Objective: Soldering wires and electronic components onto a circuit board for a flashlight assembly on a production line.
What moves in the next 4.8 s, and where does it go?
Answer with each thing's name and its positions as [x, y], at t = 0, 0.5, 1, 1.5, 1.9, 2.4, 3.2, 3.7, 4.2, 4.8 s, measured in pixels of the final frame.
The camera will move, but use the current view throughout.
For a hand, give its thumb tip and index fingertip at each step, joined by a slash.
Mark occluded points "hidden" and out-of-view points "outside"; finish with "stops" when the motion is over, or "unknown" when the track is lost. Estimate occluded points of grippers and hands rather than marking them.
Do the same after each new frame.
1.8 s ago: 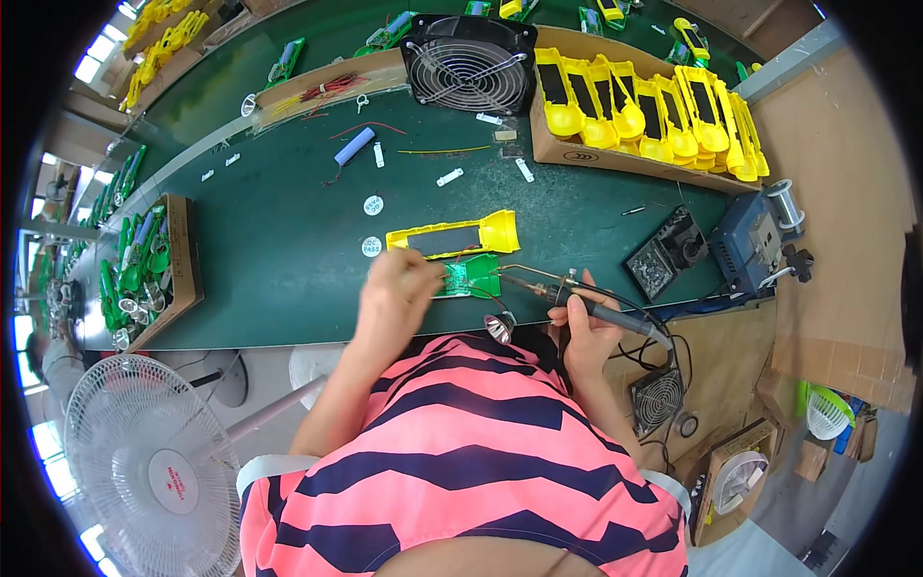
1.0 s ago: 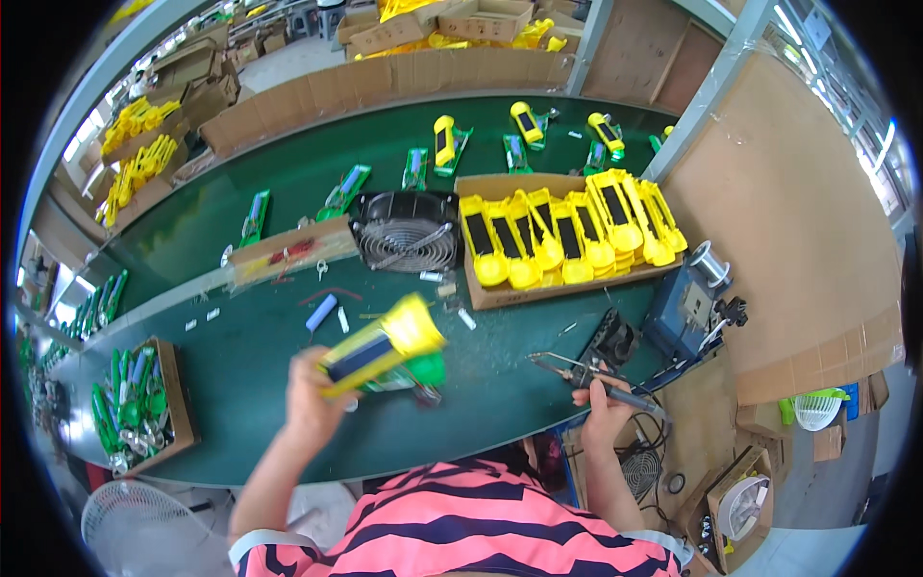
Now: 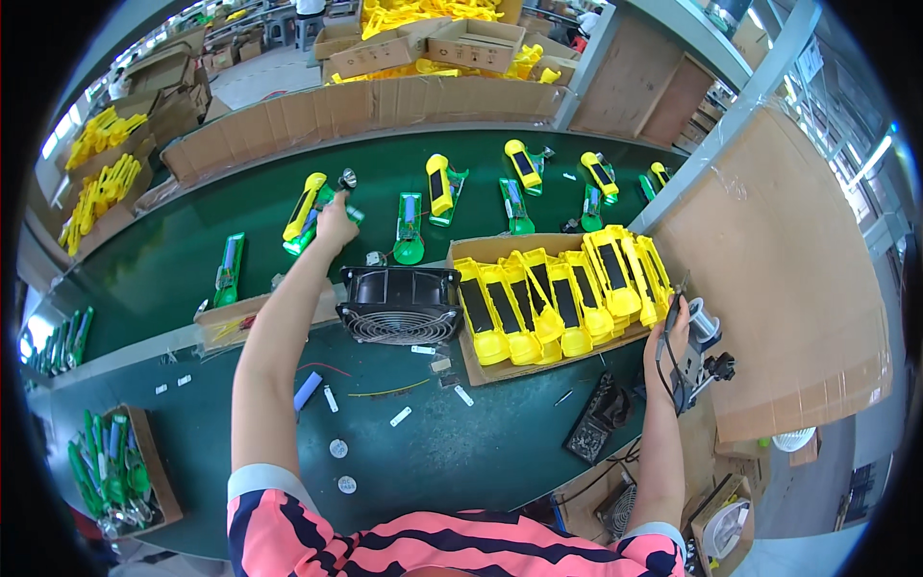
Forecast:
soldering iron: [674, 314] [694, 335] [528, 454] [508, 475] [503, 499] [493, 469] [515, 491] [512, 484] [510, 481] [528, 472]
yellow flashlight shell with solar panel: [655, 274] [663, 288] [469, 446] [462, 445] [437, 486] [430, 482] [439, 487] [438, 486] [435, 484] [414, 486]
green flashlight shell with circuit board: [343, 219] [316, 446] [431, 547] stops
left hand: [352, 230]/[345, 197] [276, 401]/[255, 405] [421, 538]/[411, 542] [444, 503]/[447, 495] [388, 488]/[391, 486] [388, 490]/[394, 488] [386, 488]/[390, 488] [387, 488]/[389, 487] [443, 512]/[451, 499] [418, 494]/[422, 490]
right hand: [663, 321]/[681, 298] [682, 319]/[696, 305] [519, 456]/[524, 441] [501, 474]/[503, 465] [483, 504]/[484, 489] [470, 475]/[467, 469] [495, 499]/[498, 480] [493, 499]/[500, 471] [488, 495]/[491, 469] [511, 478]/[509, 468]

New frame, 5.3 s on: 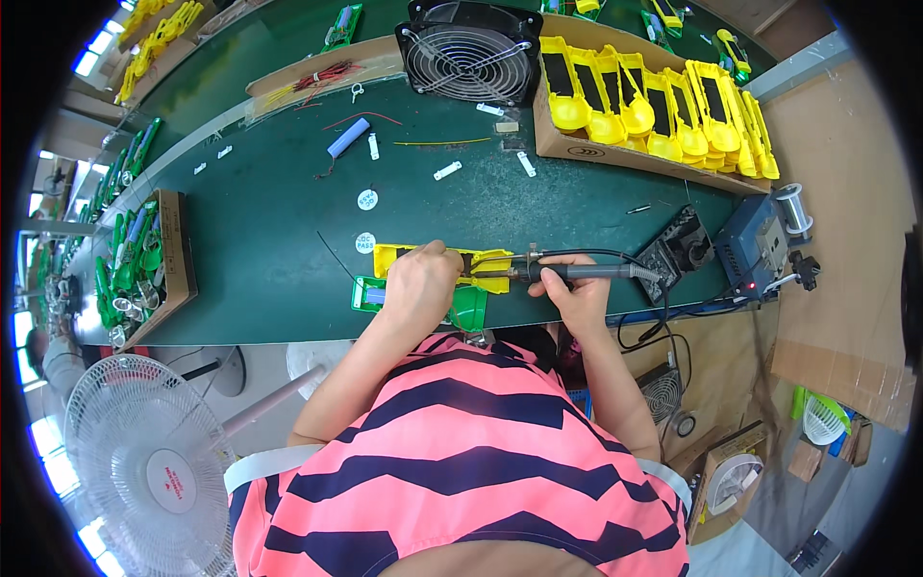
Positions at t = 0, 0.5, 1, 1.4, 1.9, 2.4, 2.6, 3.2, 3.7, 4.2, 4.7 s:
soldering iron: [567, 270] [557, 299] [504, 297] [528, 276] [553, 331] [561, 326] [560, 323] [556, 323] [566, 332] stops
yellow flashlight shell with solar panel: [441, 265] [441, 265] [448, 259] [452, 242] stops
green flashlight shell with circuit board: [420, 300] [420, 300] [420, 300] [435, 286] stops
left hand: [452, 270]/[450, 270] [446, 272]/[450, 270] [422, 271]/[409, 268] [455, 290]/[444, 272] [445, 304]/[451, 290] [444, 297]/[441, 291] [442, 294]/[439, 291] [441, 294]/[438, 291] [443, 292]/[438, 289] [441, 290]/[438, 279] [392, 287]/[378, 295]
right hand: [539, 273]/[540, 263] [530, 303]/[539, 282] [477, 329]/[493, 273] [494, 309]/[506, 247] [525, 331]/[531, 314] [537, 322]/[547, 309] [533, 319]/[544, 306] [530, 321]/[541, 303] [542, 328]/[550, 311] stops

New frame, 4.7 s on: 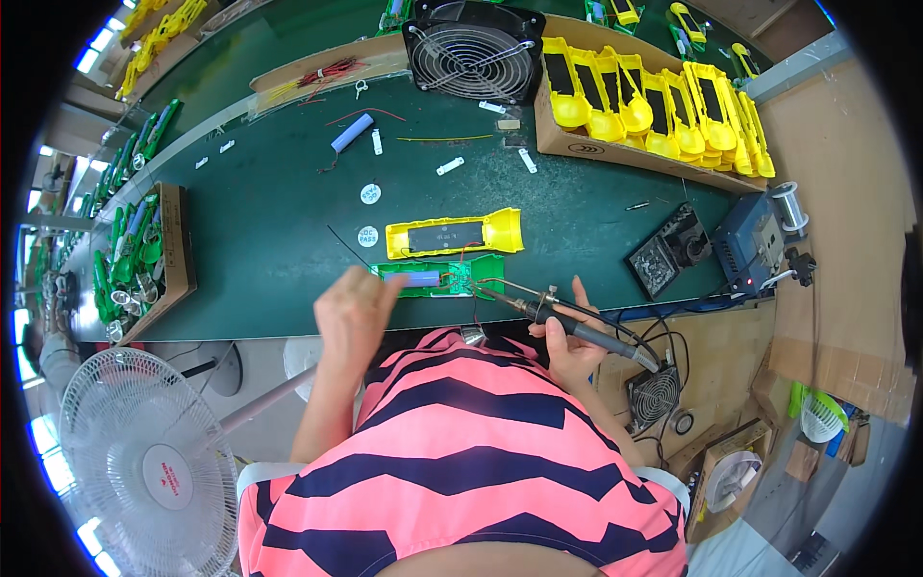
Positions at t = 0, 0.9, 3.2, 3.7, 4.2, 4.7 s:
soldering iron: [568, 323] [571, 306] [775, 230] [767, 196] [769, 237] [599, 258]
yellow flashlight shell with solar panel: [453, 235] [453, 235] outside [393, 11] stops
green flashlight shell with circuit board: [437, 277] [437, 277] outside [398, 19] stops
yellow flashlight shell with solar panel: hidden hidden hidden hidden [717, 135] [539, 215]
left hand: [394, 281]/[379, 289] [436, 305]/[448, 290] [350, 22]/[324, 16] [179, 150]/[174, 152] [136, 201]/[135, 183] [336, 231]/[313, 201]
right hand: [545, 320]/[553, 303] [541, 302]/[545, 289] [750, 202]/[758, 195] [748, 170]/[752, 150] [727, 199]/[739, 176] [581, 256]/[596, 237]

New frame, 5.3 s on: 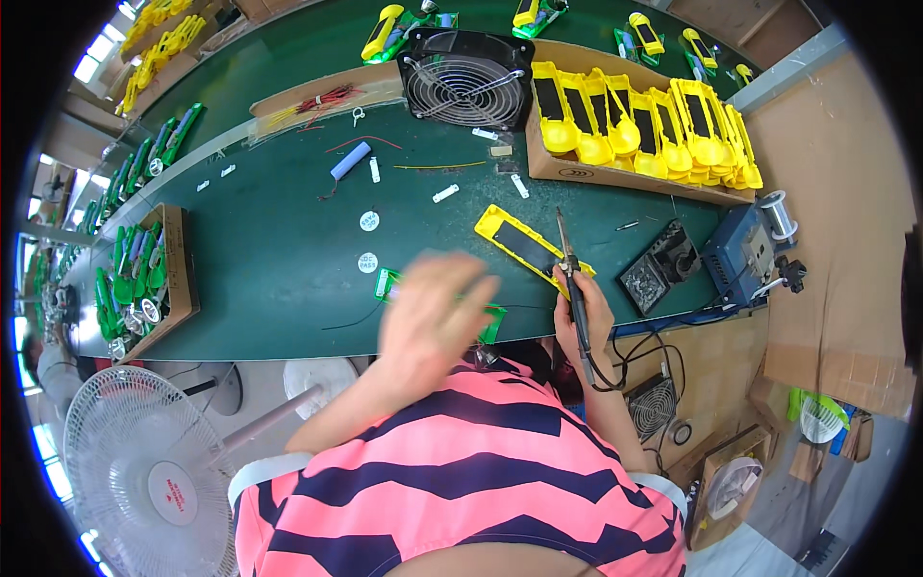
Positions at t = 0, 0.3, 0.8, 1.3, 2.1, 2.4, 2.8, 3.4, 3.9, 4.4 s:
soldering iron: [575, 296] [575, 301] [548, 321] [550, 290] [566, 317] [570, 314] [570, 313] [569, 310] [570, 301] [582, 291]
yellow flashlight shell with solar panel: [531, 248] [529, 247] [485, 288] [478, 288] [486, 292] [486, 290] [485, 291] [484, 288] [465, 272] [465, 272]
left hand: [479, 317]/[482, 277] [516, 311]/[523, 303] [429, 274]/[432, 274] [433, 280]/[434, 279] [431, 280]/[431, 280] [428, 278]/[430, 280] [427, 280]/[431, 280] [466, 325]/[482, 302] [469, 282]/[472, 279] [468, 281]/[471, 279]
right hand: [563, 293]/[575, 274] [560, 293]/[572, 273] [525, 321]/[533, 304] [522, 288]/[521, 281] [543, 313]/[554, 295] [538, 325]/[551, 290] [539, 326]/[554, 290] [537, 322]/[548, 286] [538, 300]/[549, 277] [557, 296]/[561, 280]

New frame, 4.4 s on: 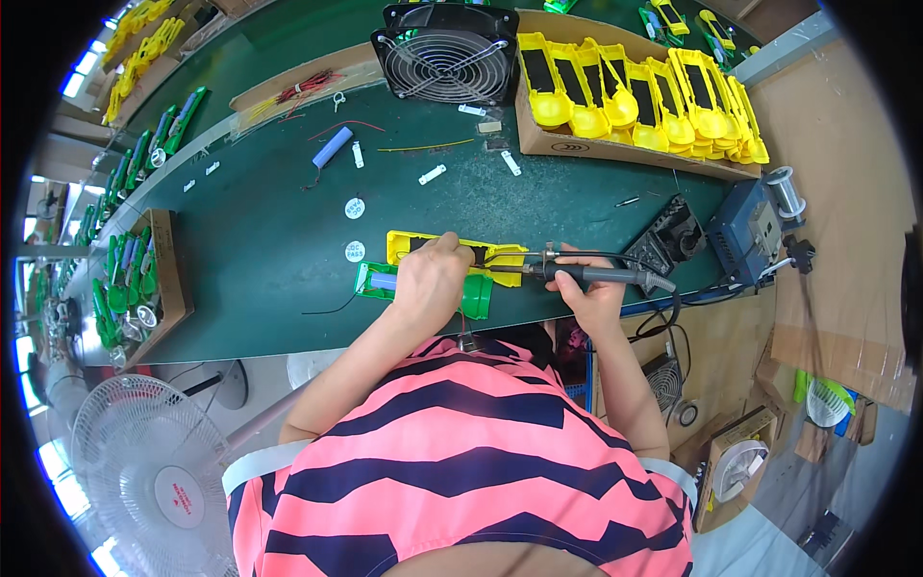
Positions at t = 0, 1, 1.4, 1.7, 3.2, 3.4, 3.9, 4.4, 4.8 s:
soldering iron: [580, 271] [513, 292] [513, 285] [531, 275] [560, 310] [561, 310] [581, 311] [524, 297] [537, 303]
yellow flashlight shell with solar panel: [456, 255] [455, 253] [456, 251] [461, 236] stops
green flashlight shell with circuit board: [424, 287] [424, 287] [424, 287] [436, 275] stops
left hand: [460, 264]/[464, 263] [458, 263]/[462, 263] [434, 262]/[444, 253] [417, 300]/[416, 272] [441, 286]/[436, 283] [441, 286]/[436, 283] [440, 282]/[436, 279] [441, 295]/[432, 287] [380, 309]/[383, 284]
right hand: [554, 277]/[558, 260] [480, 324]/[504, 269] [479, 316]/[508, 261] [491, 302]/[501, 244] [534, 306]/[543, 290] [530, 307]/[538, 290] [551, 307]/[560, 290] [497, 300]/[504, 275] [515, 308]/[525, 288]

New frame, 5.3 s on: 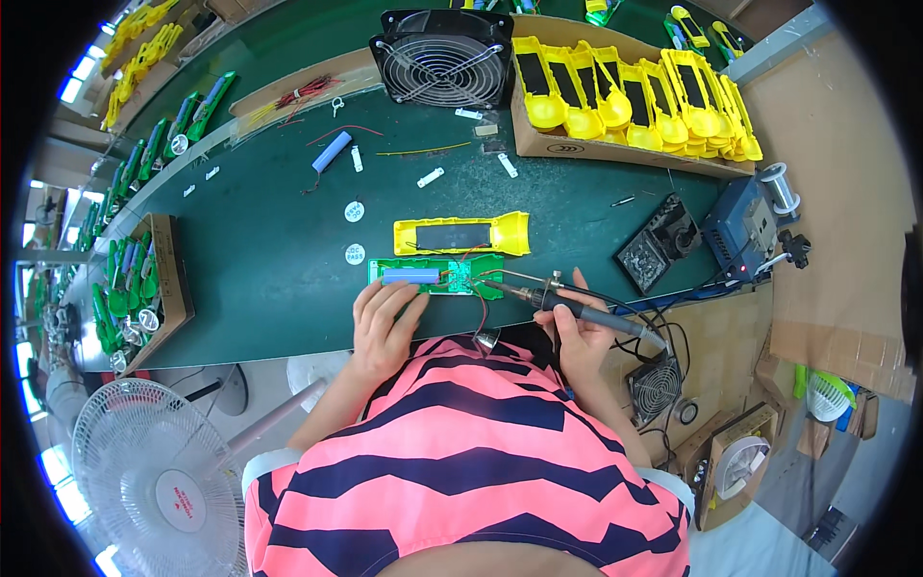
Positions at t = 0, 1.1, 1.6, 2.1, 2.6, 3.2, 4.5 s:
soldering iron: [580, 310] [572, 286] [570, 280] [594, 293] [632, 300] [721, 258] [793, 195]
yellow flashlight shell with solar panel: [460, 235] [460, 235] [460, 235] [460, 235] [454, 232] [445, 257] [389, 4]
green flashlight shell with circuit board: [436, 276] [436, 275] [436, 275] [436, 275] [436, 275] [470, 279] [400, 13]
left hand: [410, 315]/[420, 296] [439, 301]/[449, 288] [439, 298]/[447, 287] [442, 299]/[443, 294] [387, 233]/[396, 215] [398, 286]/[384, 270] [136, 256]/[128, 254]
right hand: [552, 310]/[557, 291] [539, 286]/[543, 276] [540, 283]/[542, 272] [566, 290]/[571, 275] [603, 290]/[612, 273] [705, 244]/[715, 231] [767, 176]/[768, 157]

